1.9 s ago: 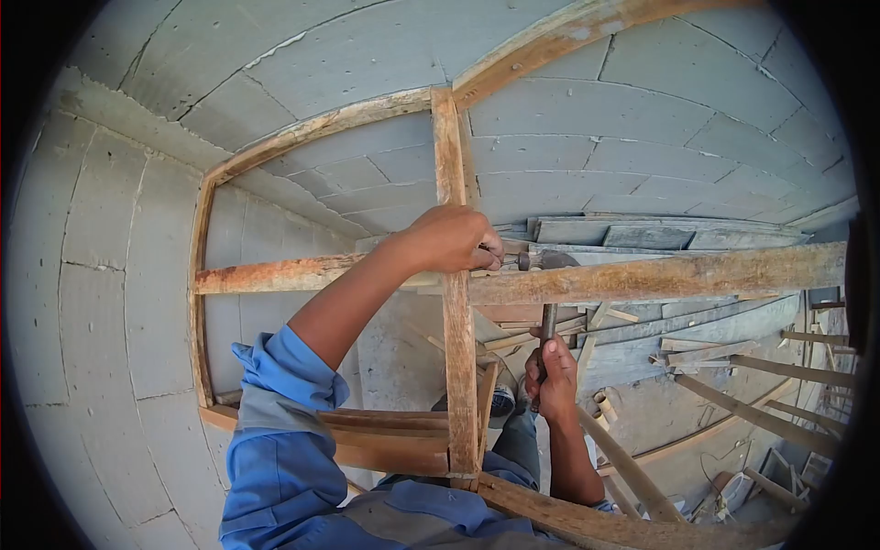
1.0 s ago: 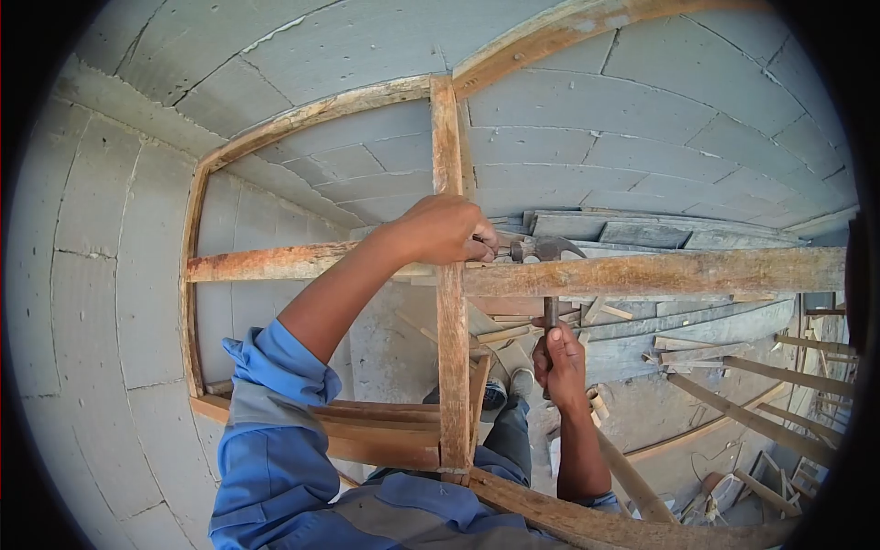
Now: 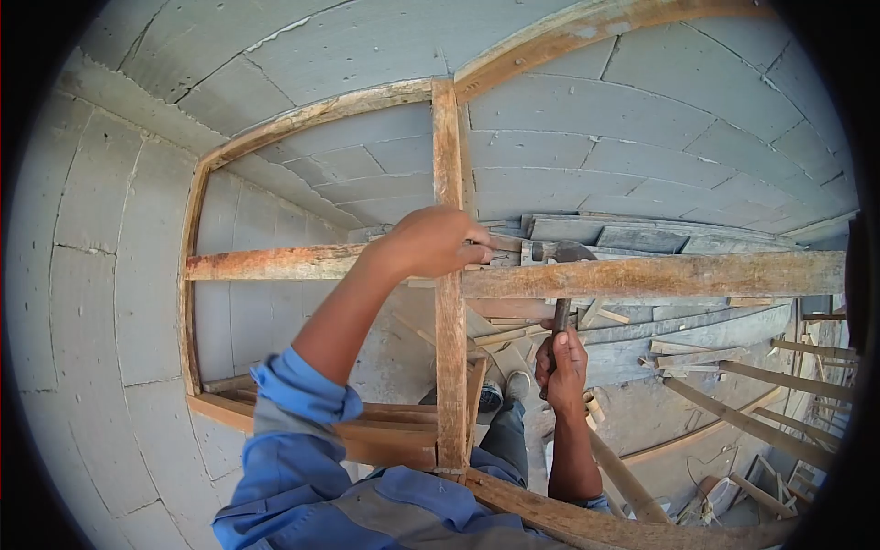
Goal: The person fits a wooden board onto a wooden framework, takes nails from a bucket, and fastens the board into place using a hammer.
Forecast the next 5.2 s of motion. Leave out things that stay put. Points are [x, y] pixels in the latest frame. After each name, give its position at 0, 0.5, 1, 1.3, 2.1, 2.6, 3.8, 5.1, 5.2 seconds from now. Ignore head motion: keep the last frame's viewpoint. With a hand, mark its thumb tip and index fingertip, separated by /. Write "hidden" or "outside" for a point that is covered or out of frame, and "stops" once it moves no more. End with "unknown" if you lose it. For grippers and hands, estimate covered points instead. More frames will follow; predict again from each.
claw hammer with dark handle: [561, 311] [547, 315] [558, 317] [584, 320] [567, 318] [557, 322] [541, 317] [610, 344] [527, 319]
left hand: [485, 249]/[483, 244] [483, 259]/[476, 262] [474, 256]/[474, 261] [476, 256]/[476, 261] [475, 258]/[474, 261] [397, 280]/[410, 296] [431, 256]/[429, 264] [411, 253]/[433, 263] [411, 251]/[433, 261]
right hand: [564, 332]/[543, 325] [551, 333]/[531, 330] [567, 327]/[544, 323] [594, 325]/[567, 319] [574, 326]/[548, 329] [563, 340]/[541, 345] [546, 335]/[521, 334] [606, 356]/[584, 346] [524, 341]/[507, 345]

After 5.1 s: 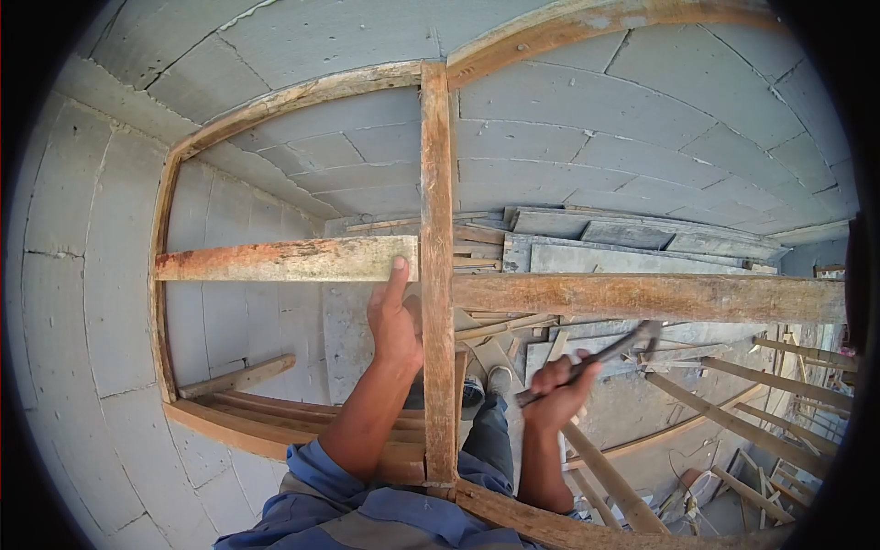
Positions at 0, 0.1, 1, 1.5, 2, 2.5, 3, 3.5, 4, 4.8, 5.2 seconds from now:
claw hammer with dark handle: [606, 353] [521, 328] [597, 342] [552, 335] [563, 338] [570, 348] [550, 345] [520, 345] [504, 342] [548, 337] [515, 335]
left hand: [395, 256]/[419, 266] [395, 254]/[419, 264] [398, 254]/[422, 262] [401, 283]/[404, 300] [495, 270]/[486, 267] [502, 265]/[482, 263] [474, 267]/[471, 263] [470, 261]/[463, 261] [476, 266]/[468, 263] [493, 242]/[480, 238] [383, 272]/[409, 287]
right hand: [602, 366]/[579, 355] [518, 352]/[498, 355] [586, 358]/[559, 358] [539, 353]/[532, 365] [546, 357]/[540, 367] [552, 366]/[549, 377] [535, 360]/[529, 369] [528, 360]/[498, 365] [505, 354]/[479, 361] [551, 354]/[520, 359] [517, 351]/[491, 358]

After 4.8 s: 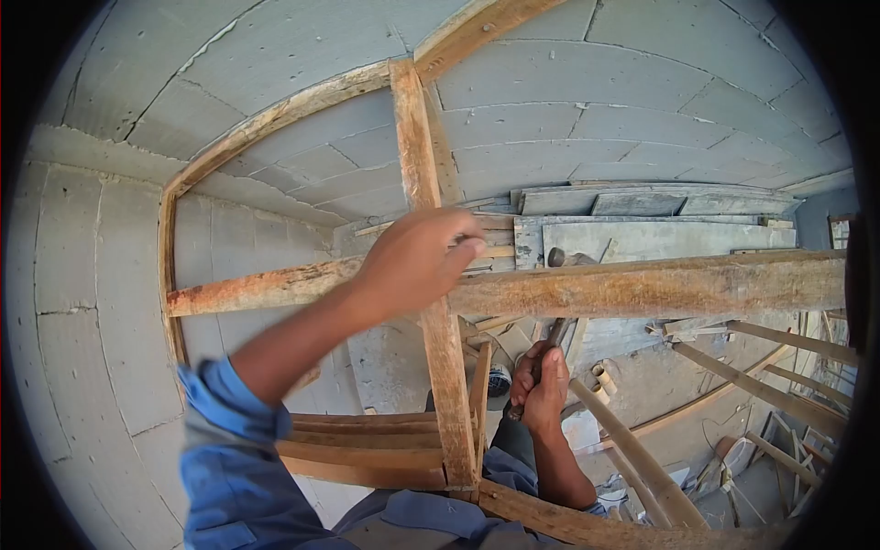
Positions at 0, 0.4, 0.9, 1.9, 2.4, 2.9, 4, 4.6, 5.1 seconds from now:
claw hammer with dark handle: [557, 331] [522, 333] [581, 344] [507, 338] [507, 341] [538, 343] [541, 352] [526, 338] [550, 349]
left hand: [481, 244]/[468, 240] [378, 285]/[410, 294] [390, 280]/[402, 276] [389, 279]/[403, 272] stops
right hand: [561, 350]/[531, 356] [525, 350]/[501, 358] [585, 356]/[554, 353] [510, 355]/[487, 369] [509, 355]/[489, 371] [541, 354]/[511, 364] [543, 355]/[513, 368] [528, 354]/[502, 366] [563, 357]/[531, 364]

